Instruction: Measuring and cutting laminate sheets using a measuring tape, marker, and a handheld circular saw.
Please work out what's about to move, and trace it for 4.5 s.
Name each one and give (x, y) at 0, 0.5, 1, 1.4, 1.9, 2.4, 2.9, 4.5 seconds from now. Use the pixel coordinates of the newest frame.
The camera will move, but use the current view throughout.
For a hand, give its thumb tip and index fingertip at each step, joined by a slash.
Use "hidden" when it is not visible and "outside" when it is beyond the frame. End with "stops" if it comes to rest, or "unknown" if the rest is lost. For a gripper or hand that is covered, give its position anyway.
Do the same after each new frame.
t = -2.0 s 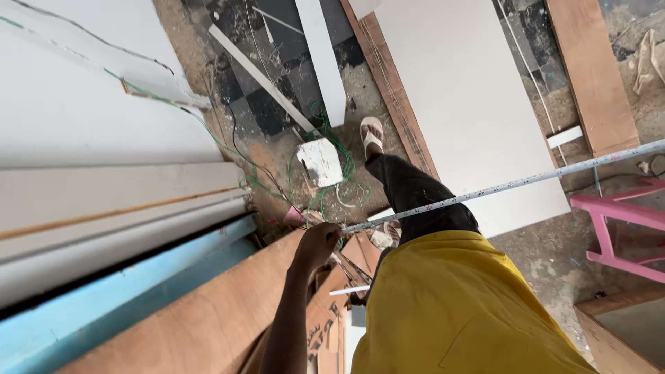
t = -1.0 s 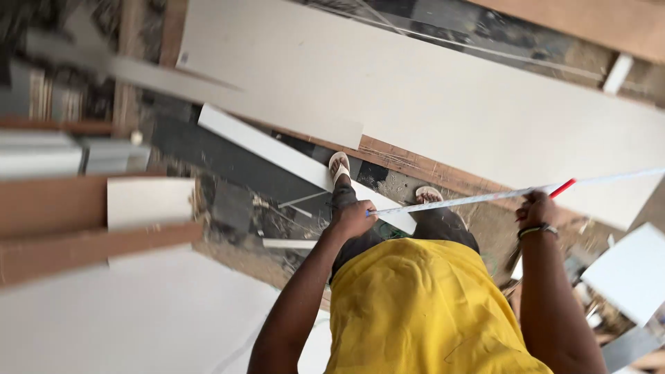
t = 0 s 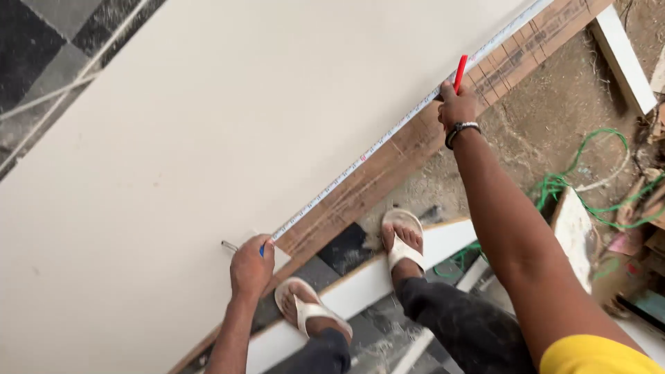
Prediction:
blue tape measure: (261, 249) (242, 236) (262, 245) (265, 239) (249, 239) (251, 245) (244, 244) (251, 234)
red marker pen: (459, 77) (422, 68) (440, 118) (426, 122) (408, 122) (405, 135) (402, 140) hidden
left hand: (271, 247)/(272, 247) (251, 231)/(254, 231) (273, 239)/(274, 240) (276, 234)/(275, 236) (259, 230)/(254, 230) (258, 236)/(255, 238) (256, 236)/(254, 236) (261, 229)/(256, 227)
right hand: (445, 87)/(440, 96) (420, 78)/(426, 88) (434, 131)/(438, 134) (415, 130)/(411, 131) (397, 132)/(396, 131) (395, 141)/(392, 140) (395, 148)/(391, 149) unknown

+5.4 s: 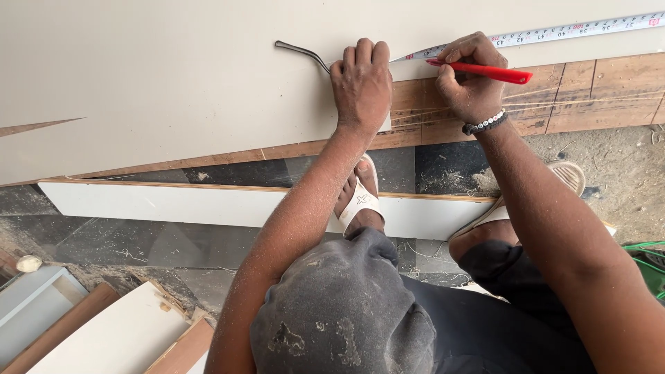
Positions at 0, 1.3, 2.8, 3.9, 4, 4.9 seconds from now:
blue tape measure: (366, 64) (365, 66) (352, 42) outside outside outside
red marker pen: (480, 70) (467, 77) outside outside outside outside
left hand: (382, 68)/(379, 51) (385, 69)/(379, 50) (376, 51)/(373, 51) outside outside outside
right hand: (449, 64)/(455, 60) (438, 65)/(443, 65) outside outside outside outside

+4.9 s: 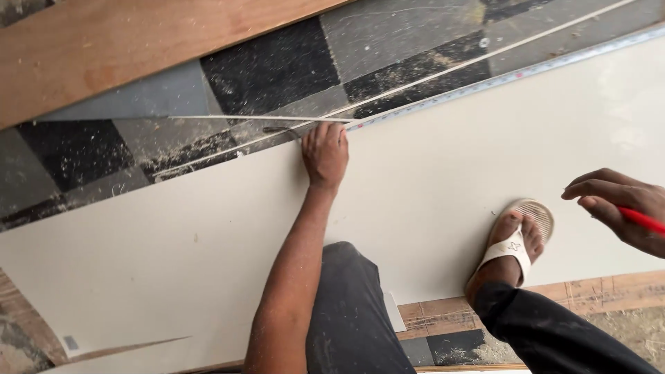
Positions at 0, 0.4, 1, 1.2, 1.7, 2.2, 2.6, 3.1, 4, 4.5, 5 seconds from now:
blue tape measure: (328, 135) (320, 133) (327, 132) (328, 132) (330, 131) (330, 132) (329, 131) (327, 128) (376, 188) (385, 259) (341, 293)
red marker pen: (639, 218) (438, 130) (413, 131) (417, 128) (413, 129) (410, 129) (411, 128) (411, 127) hidden hidden hidden
left hand: (342, 131)/(339, 128) (345, 132)/(342, 127) (344, 127)/(342, 126) (344, 127)/(343, 124) (345, 127)/(344, 124) (346, 128)/(344, 124) (345, 127)/(344, 123) (346, 126)/(344, 123) (391, 178)/(392, 179) (392, 238)/(390, 225) (360, 283)/(323, 252)
right hand: (568, 198)/(566, 196) (401, 126)/(406, 126) (391, 126)/(393, 123) (396, 125)/(397, 121) (394, 125)/(397, 125) stops

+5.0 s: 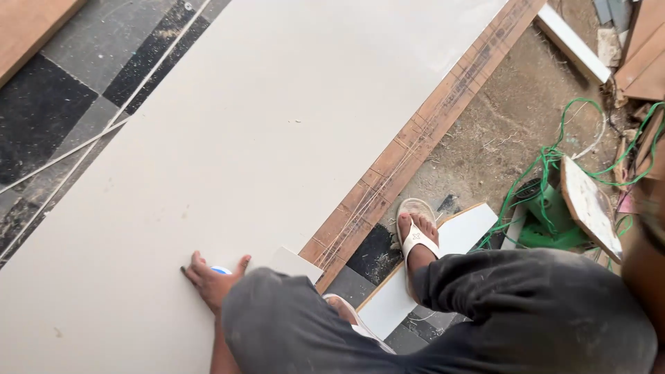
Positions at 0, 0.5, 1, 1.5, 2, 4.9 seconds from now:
blue tape measure: (219, 272) (235, 301) (311, 292) (294, 307) stops
large off-white laminate sheet: (265, 145) (233, 202) (212, 207) (229, 193) (252, 211) (497, 92)
narrow off-white laminate strip: (291, 267) (291, 267) outside outside outside hidden
left hand: (248, 258)/(193, 254) (254, 287)/(227, 283) (331, 292)/(312, 264) (310, 292)/(297, 279) (308, 296)/(296, 285) unknown

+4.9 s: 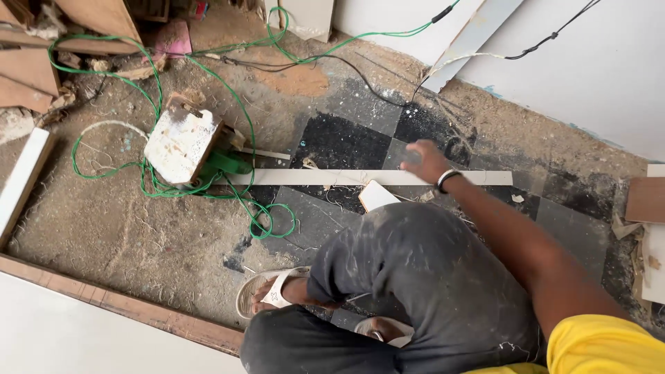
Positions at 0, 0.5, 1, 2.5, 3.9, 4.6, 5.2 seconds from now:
pale blue plywood straightedge: (473, 39) (499, 23) (496, 8) outside outside outside outside
right hand: (404, 170)/(412, 151) outside (515, 5)/outside outside outside outside outside

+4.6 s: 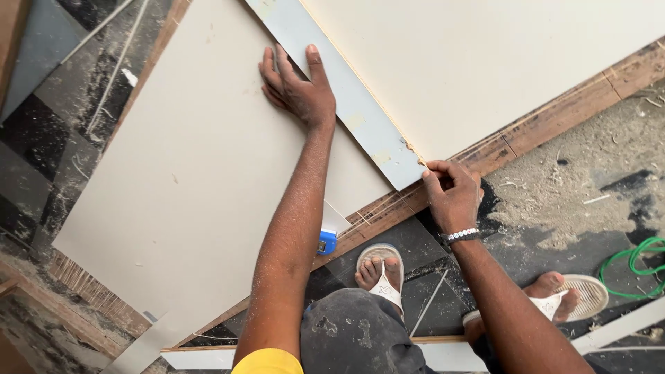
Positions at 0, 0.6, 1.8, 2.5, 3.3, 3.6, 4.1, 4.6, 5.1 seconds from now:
pale blue plywood straightedge: (341, 93) (332, 81) (335, 79) (321, 61) (302, 59) (298, 58) (311, 65) (334, 64) (336, 63)
green circular saw with wooden base: outside outside outside outside outside outside outside outside (559, 161)
left hand: (312, 52)/(273, 47) (323, 24)/(255, 18) (317, 20)/(255, 12) (291, 21)/(255, 4) (270, 17)/(243, 2) (265, 14)/outside (281, 18)/(250, 4) (307, 23)/(269, 10) (308, 22)/(269, 5)
right hand: (426, 173)/(429, 168) (424, 178)/(429, 174) (396, 194)/(431, 163) outside outside outside outside outside (589, 260)/(573, 219)

